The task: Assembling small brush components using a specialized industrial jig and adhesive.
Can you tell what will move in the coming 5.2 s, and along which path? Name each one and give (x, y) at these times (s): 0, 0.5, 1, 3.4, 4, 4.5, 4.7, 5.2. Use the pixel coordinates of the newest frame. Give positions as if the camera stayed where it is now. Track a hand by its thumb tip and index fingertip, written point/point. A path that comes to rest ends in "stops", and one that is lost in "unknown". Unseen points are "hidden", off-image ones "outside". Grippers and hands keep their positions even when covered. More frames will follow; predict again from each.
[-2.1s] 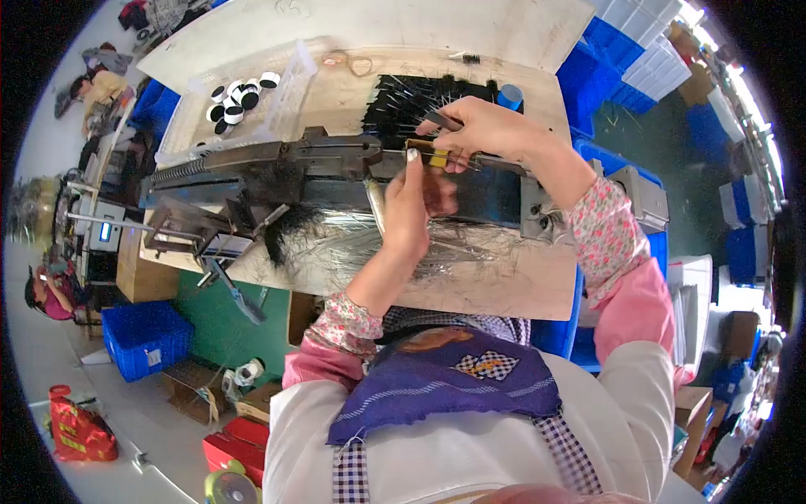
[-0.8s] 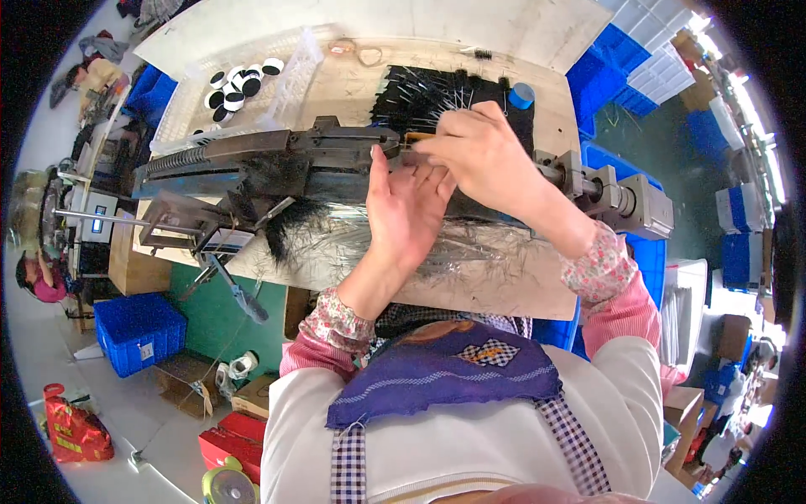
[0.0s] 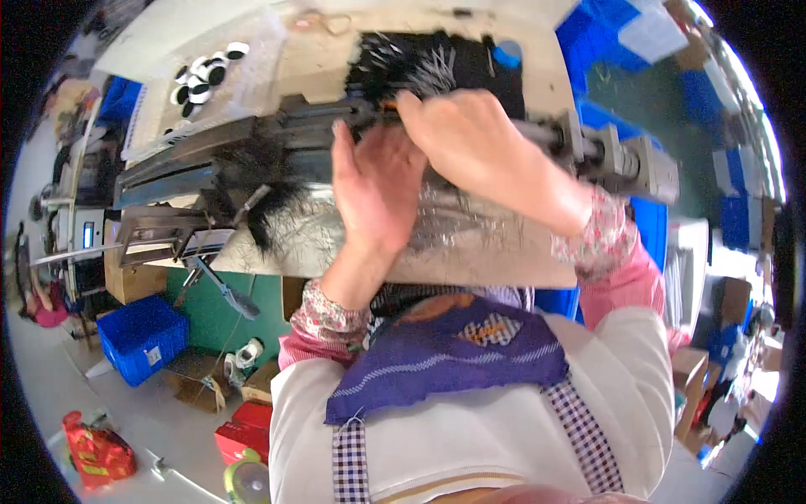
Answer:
small yellow bristle holder: (389, 108) (453, 145) (485, 151) (485, 151) (472, 164) (465, 171) (478, 226) (454, 81)
blue-handled cutter lever: (241, 302) (241, 302) (192, 303) (231, 320) stops
thin wire brush stem: hidden hidden hidden (390, 115) (424, 112) (424, 112) (424, 112) (431, 116)
left hand: (344, 121)/(394, 133) (432, 148)/(441, 141) (214, 295)/(174, 295) (341, 179)/(370, 177) (313, 199)/(327, 219) (245, 226)/(263, 226) (438, 158)/(446, 185) (405, 115)/(425, 134)
right hand: (427, 128)/(420, 107) (503, 229)/(499, 214) (499, 230)/(501, 221) (386, 118)/(381, 107) (433, 166)/(418, 153) (467, 159)/(484, 154) (476, 215)/(488, 198) (475, 82)/(449, 59)

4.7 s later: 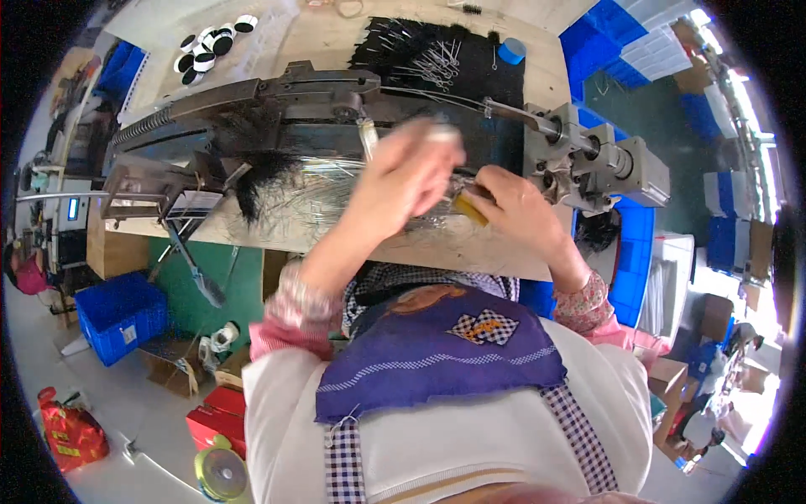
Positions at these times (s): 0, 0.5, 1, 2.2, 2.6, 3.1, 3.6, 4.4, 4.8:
small yellow bristle holder: (471, 208) (464, 64) (433, 93) hidden (399, 88) (410, 103) (458, 135) stops
flat gray metal comb: hidden hidden (442, 63) hidden (411, 76) (467, 166) (495, 223) hidden hidden
thin wire brush stem: hidden hidden hidden hidden hidden hidden hidden (549, 193) (400, 119)
left hand: (441, 131)/(445, 159) (410, 93)/(428, 113) (411, 86)/(450, 101) (348, 86)/(418, 84) (337, 101)/(400, 99) (375, 93)/(408, 93) (347, 232)/(338, 185) (477, 227)/(470, 223) (412, 155)/(420, 166)
right hand: (470, 198)/(482, 183) (481, 69)/(459, 45) (431, 82)/(419, 81) (418, 94)/(403, 82) (440, 100)/(441, 78) (451, 130)/(455, 106) (493, 225)/(492, 213) (502, 176)/(498, 158) (488, 101)/(472, 88)

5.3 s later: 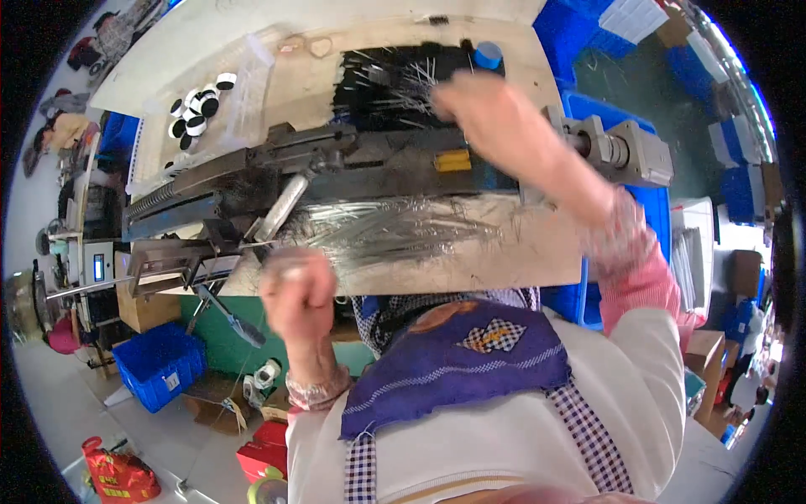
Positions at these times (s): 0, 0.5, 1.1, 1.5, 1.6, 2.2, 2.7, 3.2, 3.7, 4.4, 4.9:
small yellow bristle holder: (452, 160) (452, 160) (452, 160) (452, 160) (449, 153) (507, 249) (390, 130) (392, 126) (389, 128) (385, 131) (376, 133)
flat gray metal comb: hidden hidden hidden hidden hidden (509, 234) hidden hidden hidden (390, 119) (383, 115)
silver clamp lever: (282, 208) (282, 208) (355, 185) (365, 203) stops
thin wire brush stem: (399, 145) (417, 127) (380, 130) (398, 136) (398, 136) (398, 136) (373, 140) (439, 139) stops
left hand: (293, 260)/(314, 252) (390, 139)/(393, 135) (359, 169)/(379, 170) (280, 226)/(299, 229) (242, 229)/(263, 229) (448, 135)/(454, 156) (397, 132)/(415, 146) (349, 123)/(420, 112) (329, 147)/(405, 116) (328, 139)/(395, 116) (315, 153)/(385, 127)
right hand: (454, 113)/(447, 102) (424, 132)/(424, 120) (377, 132)/(377, 121) (432, 185)/(411, 167) (466, 143)/(457, 131) (508, 238)/(517, 230) (412, 123)/(395, 115) (418, 85)/(414, 78) (399, 147)/(370, 121) (410, 114)/(407, 108) (414, 131)/(415, 111)

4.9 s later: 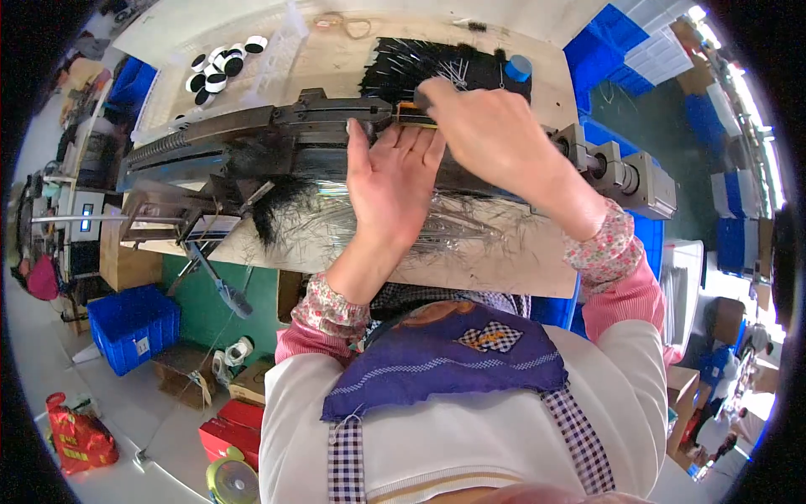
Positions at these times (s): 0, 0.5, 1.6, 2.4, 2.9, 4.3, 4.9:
small yellow bristle holder: (413, 115) (420, 126) (470, 157) (470, 157) hidden (464, 153) (527, 212)
flat gray metal comb: (422, 100) hidden hidden (458, 136) hidden hidden hidden
silver clamp lever: (390, 180) (390, 180) (390, 180) (317, 149) (386, 178) stops
thin wire brush stem: (481, 128) (481, 128) (481, 128) (436, 123) hidden hidden hidden
thin wire brush stem: hidden hidden (524, 197) (494, 158) (476, 137) (436, 109) (437, 116)
left hand: (347, 123)/(419, 112) (387, 119)/(418, 118) (324, 241)/(265, 205) (246, 174)/(252, 172) (474, 147)/(470, 153) (253, 195)/(271, 196) (449, 121)/(458, 142)
right hand: (449, 120)/(453, 102) (454, 165)/(455, 138) (540, 197)/(545, 184) (488, 138)/(469, 121) (496, 130)/(499, 114) (468, 144)/(476, 140) (538, 208)/(533, 196)

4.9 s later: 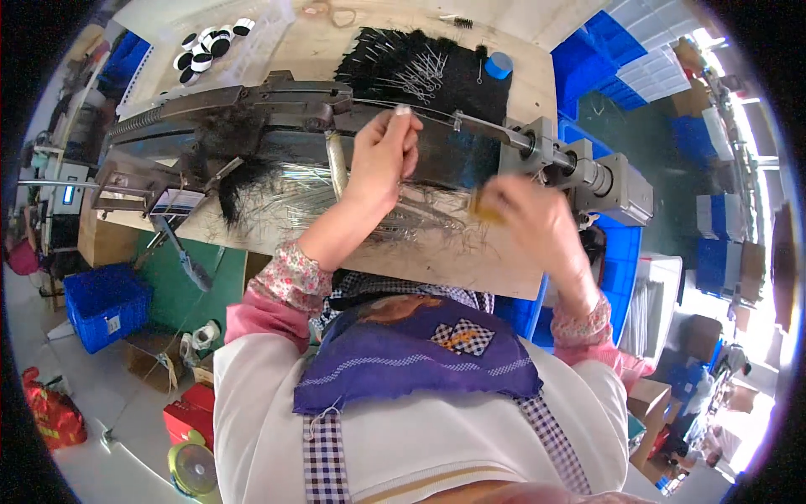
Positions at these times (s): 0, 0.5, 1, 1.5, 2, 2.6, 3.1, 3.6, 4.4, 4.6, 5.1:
small yellow bristle holder: (486, 207) (406, 111) (385, 104) (378, 104) (382, 103) (416, 126) (440, 144) (440, 144) (440, 144) (440, 144) hidden
flat gray metal comb: hidden (417, 83) (436, 54) (376, 95) (380, 80) (440, 181) (466, 234) (456, 202) (430, 129) (423, 134) hidden
silver clamp lever: (338, 164) (338, 164) (338, 164) (338, 164) (338, 164) (338, 164) (338, 164) (338, 164) (338, 164) (338, 128) (261, 156)
blue-handled cutter lever: (196, 273) (196, 273) (196, 273) (196, 273) (196, 273) (196, 273) (196, 273) (153, 291) (194, 274) stops
thin wire brush stem: (403, 107) (362, 102) (430, 115) (430, 115) (430, 115) (430, 115) (430, 115) (430, 115) (399, 105) (396, 103) hidden
thin wire brush stem: hidden hidden hidden hidden hidden hidden hidden (488, 222) (361, 158) (296, 112) (449, 131)
left hand: (412, 112)/(421, 133) (383, 107)/(398, 124) (323, 97)/(401, 93) (325, 105)/(390, 97) (321, 99)/(389, 96) (340, 96)/(378, 97) (400, 174)/(411, 163) (164, 283)/(132, 284) (370, 185)/(383, 195) (324, 142)/(348, 167) (450, 141)/(443, 154)
right hand: (498, 203)/(493, 190) (407, 101)/(402, 102) (441, 74)/(432, 51) (402, 98)/(392, 90) (403, 93)/(394, 80) (407, 122)/(405, 90) (466, 239)/(469, 228) (514, 220)/(525, 211) (451, 133)/(438, 114) (446, 135)/(432, 117) (449, 61)/(448, 49)

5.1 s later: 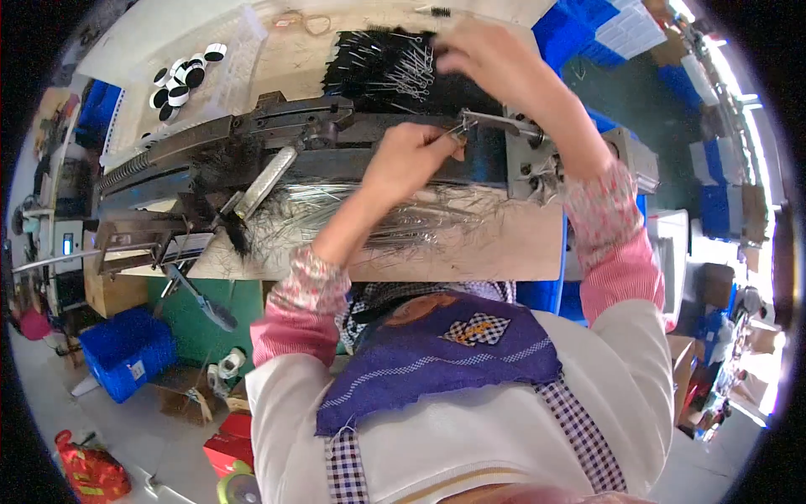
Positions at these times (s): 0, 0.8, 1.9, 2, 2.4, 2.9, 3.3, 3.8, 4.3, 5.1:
small yellow bristle holder: hidden hidden (442, 138) (444, 158) (525, 195) (391, 110) (399, 112) (386, 114) (386, 112) (372, 111)
flat gray metal comb: hidden hidden (439, 124) (455, 131) (547, 182) (500, 150) (460, 127) (409, 103) (395, 92) hidden
silver clamp lever: (266, 181) (300, 164) (351, 179) (351, 179) (351, 179) (351, 179) (351, 179) hidden hidden hidden
thin wire brush stem: (453, 130) (372, 107) (401, 112) (401, 112) (401, 112) (366, 112) hidden hidden hidden hidden
left hand: (458, 140)/(450, 153) (280, 130)/(346, 126) (223, 207)/(243, 205) (225, 214)/(240, 215) (444, 127)/(451, 146) (391, 118)/(405, 130) (360, 106)/(426, 102) (331, 129)/(394, 113) (334, 124)/(395, 114) (327, 121)/(378, 123)
right hand: (445, 58)/(442, 46) (372, 111)/(370, 99) (459, 127)/(461, 121) (456, 144)/(459, 138) (524, 178)/(530, 163) (407, 107)/(390, 97) (407, 96)/(394, 80) (427, 102)/(412, 92) (415, 105)/(400, 95) (415, 130)/(411, 106)

